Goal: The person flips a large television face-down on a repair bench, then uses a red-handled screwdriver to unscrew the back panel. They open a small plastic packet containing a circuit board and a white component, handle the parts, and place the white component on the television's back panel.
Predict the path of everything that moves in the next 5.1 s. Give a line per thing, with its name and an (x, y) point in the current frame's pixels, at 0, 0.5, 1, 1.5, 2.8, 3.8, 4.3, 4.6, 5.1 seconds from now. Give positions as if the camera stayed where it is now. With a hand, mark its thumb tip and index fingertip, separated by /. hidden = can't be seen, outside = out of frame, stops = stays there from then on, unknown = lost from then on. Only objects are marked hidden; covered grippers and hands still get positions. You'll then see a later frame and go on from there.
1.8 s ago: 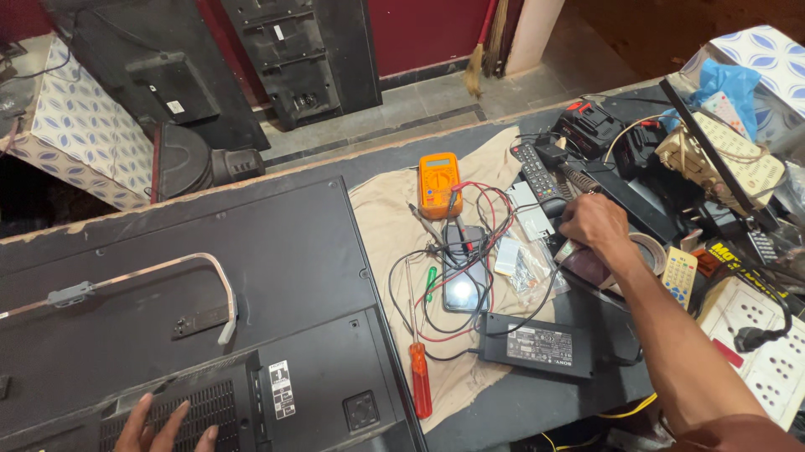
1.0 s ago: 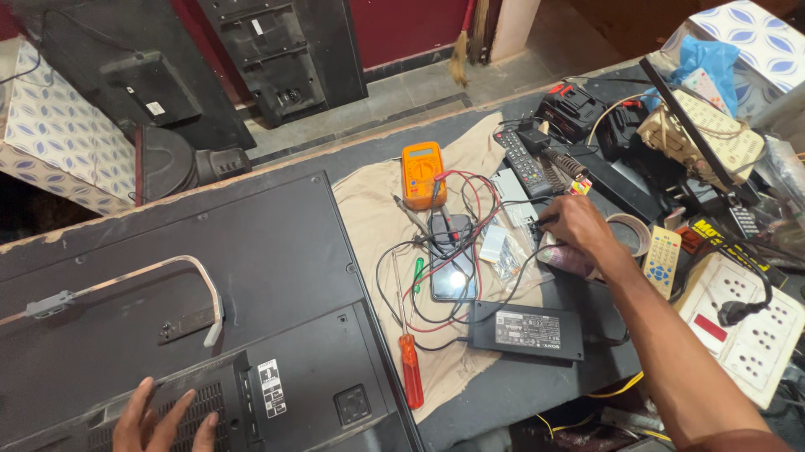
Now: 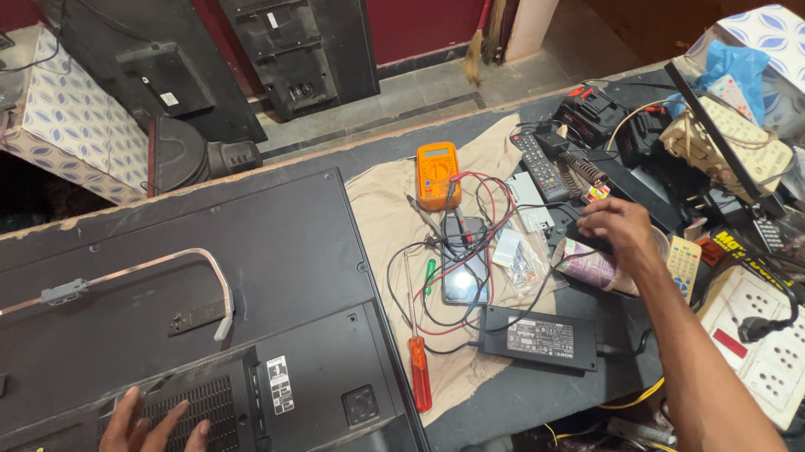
red-handled screwdriver: (418, 353) (418, 353) (418, 353) (418, 353) (443, 325) (288, 365) (181, 393) outside outside
left hand: (211, 400)/(180, 386) (221, 395)/(192, 377) (219, 399)/(190, 381) (209, 418)/(193, 401) (343, 414)/(349, 389) outside outside outside outside
right hand: (573, 207)/(572, 197) (553, 215)/(552, 204) (537, 211)/(532, 211) (543, 223)/(541, 213) (423, 333)/(426, 316) unknown

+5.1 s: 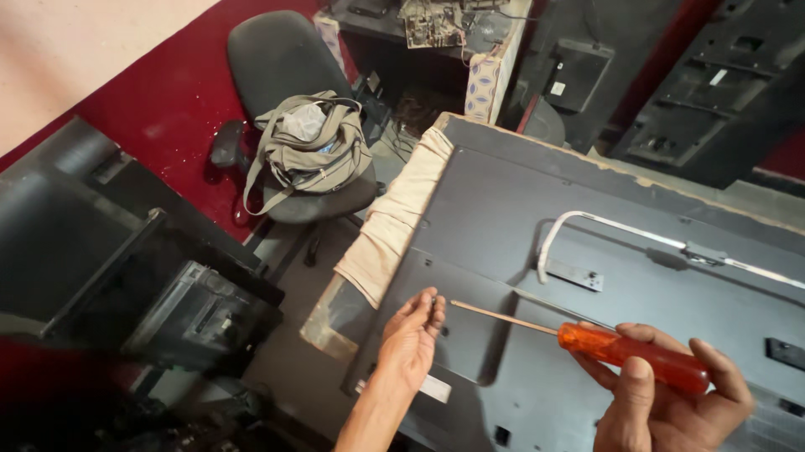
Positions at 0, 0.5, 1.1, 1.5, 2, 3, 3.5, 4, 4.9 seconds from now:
red-handled screwdriver: (586, 340) (523, 315) (504, 302) (492, 289) (480, 273) (440, 232) (444, 231) (449, 231) (434, 224)
handful of small black screws: (435, 305) (423, 287) (428, 286) hidden hidden hidden hidden hidden hidden
left hand: (425, 296)/(433, 292) (415, 278)/(423, 282) (421, 280)/(432, 282) (423, 282)/(436, 287) (414, 278)/(417, 271) (428, 277)/(425, 266) stops
right hand: (638, 354)/(696, 348) (542, 315)/(590, 310) (511, 306)/(544, 280) (497, 290)/(524, 263) (482, 269)/(504, 243) (407, 224)/(421, 176) (408, 227)/(428, 180) (414, 228)/(437, 177) (407, 228)/(414, 178)

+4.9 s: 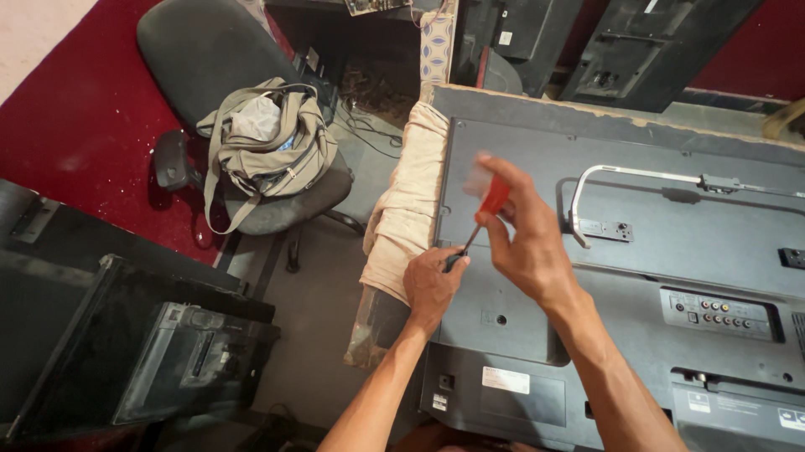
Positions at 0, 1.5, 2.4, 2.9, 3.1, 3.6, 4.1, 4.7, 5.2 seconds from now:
red-handled screwdriver: (491, 205) (491, 224) (495, 224) (491, 225) (489, 226) (555, 244) outside outside outside
left hand: (470, 258)/(463, 245) (463, 262)/(453, 247) (465, 261)/(455, 245) (466, 262)/(457, 245) (461, 262)/(453, 247) (423, 265)/(427, 248) (677, 398)/(697, 389) (746, 431)/(747, 416) (726, 416)/(717, 412)
right hand: (478, 217)/(485, 159) (473, 231)/(486, 177) (474, 234)/(491, 181) (479, 229)/(489, 189) (478, 239)/(493, 197) (531, 242)/(582, 206) outside outside outside

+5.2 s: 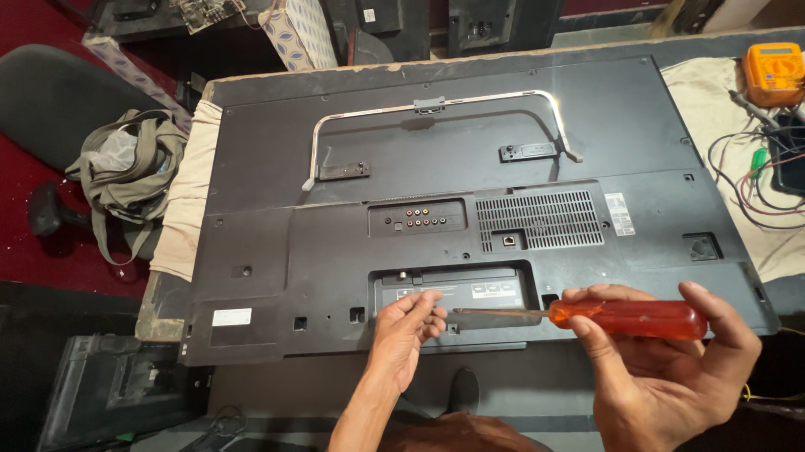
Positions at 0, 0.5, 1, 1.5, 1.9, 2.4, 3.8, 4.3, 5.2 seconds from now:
red-handled screwdriver: (581, 315) (568, 322) (563, 325) (568, 318) (563, 319) (525, 323) (478, 341) (476, 325) (464, 338)
left hand: (429, 296)/(441, 297) (433, 305)/(447, 301) (443, 315)/(449, 310) (450, 327)/(459, 328) (440, 308)/(459, 315) (443, 331)/(446, 318) (448, 337)/(449, 322) (466, 351)/(451, 318) (457, 345)/(447, 329)
right hand: (586, 313)/(689, 280) (576, 316)/(678, 286) (569, 321)/(669, 293) (573, 317)/(668, 264) (566, 319)/(657, 267) (516, 329)/(576, 281) (475, 350)/(481, 298) (475, 334)/(468, 282) (458, 344)/(456, 300)

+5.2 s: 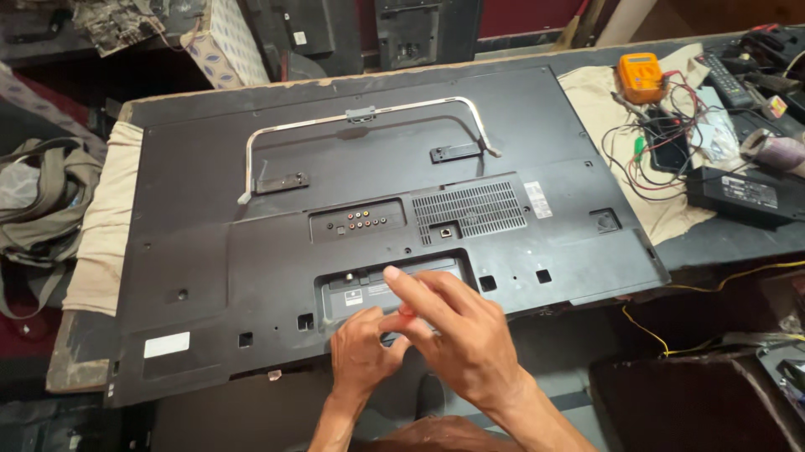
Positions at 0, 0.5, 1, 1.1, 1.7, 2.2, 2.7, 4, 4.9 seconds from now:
red-handled screwdriver: (407, 313) (395, 316) (392, 309) (392, 304) (396, 311) (386, 310) (378, 303) (387, 319) (378, 310)
right hand: (404, 322)/(395, 276) (389, 312)/(383, 269) (382, 312)/(391, 264) (387, 317)/(392, 267) (390, 311)/(402, 264) (387, 312)/(391, 259) (373, 313)/(379, 256) (372, 306)/(385, 258) (385, 318)/(381, 272)

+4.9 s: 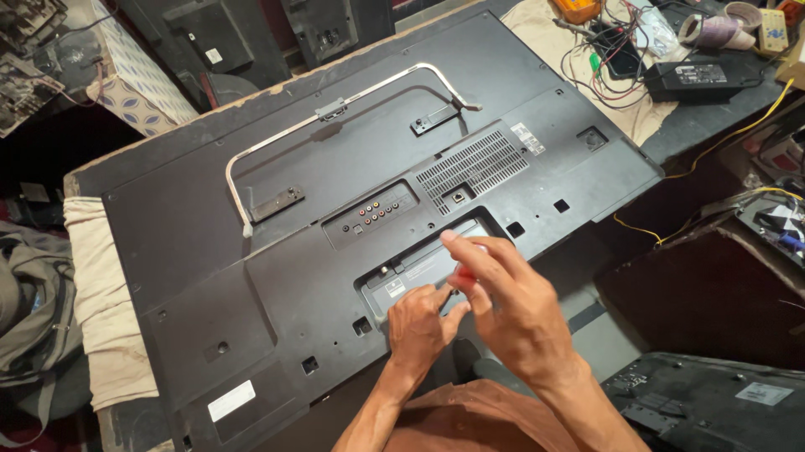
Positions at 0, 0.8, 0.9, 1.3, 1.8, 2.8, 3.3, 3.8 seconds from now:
red-handled screwdriver: (462, 276) (468, 289) (468, 283) (478, 279) (546, 251) (744, 95) (786, 13) outside
handful of small black screws: hidden hidden hidden (409, 290) (418, 266) (560, 152) (587, 119) (580, 97)
left hand: (466, 309)/(453, 289) (461, 307)/(452, 295) (460, 306)/(450, 294) (429, 289)/(426, 268) (411, 259)/(425, 240) (548, 149)/(555, 150) (576, 114)/(585, 116) (570, 95)/(581, 98)
right hand: (466, 283)/(457, 238) (466, 283)/(460, 249) (466, 286)/(468, 247) (470, 290)/(480, 249) (535, 252)/(609, 214) (751, 98)/outside (789, 13)/outside outside

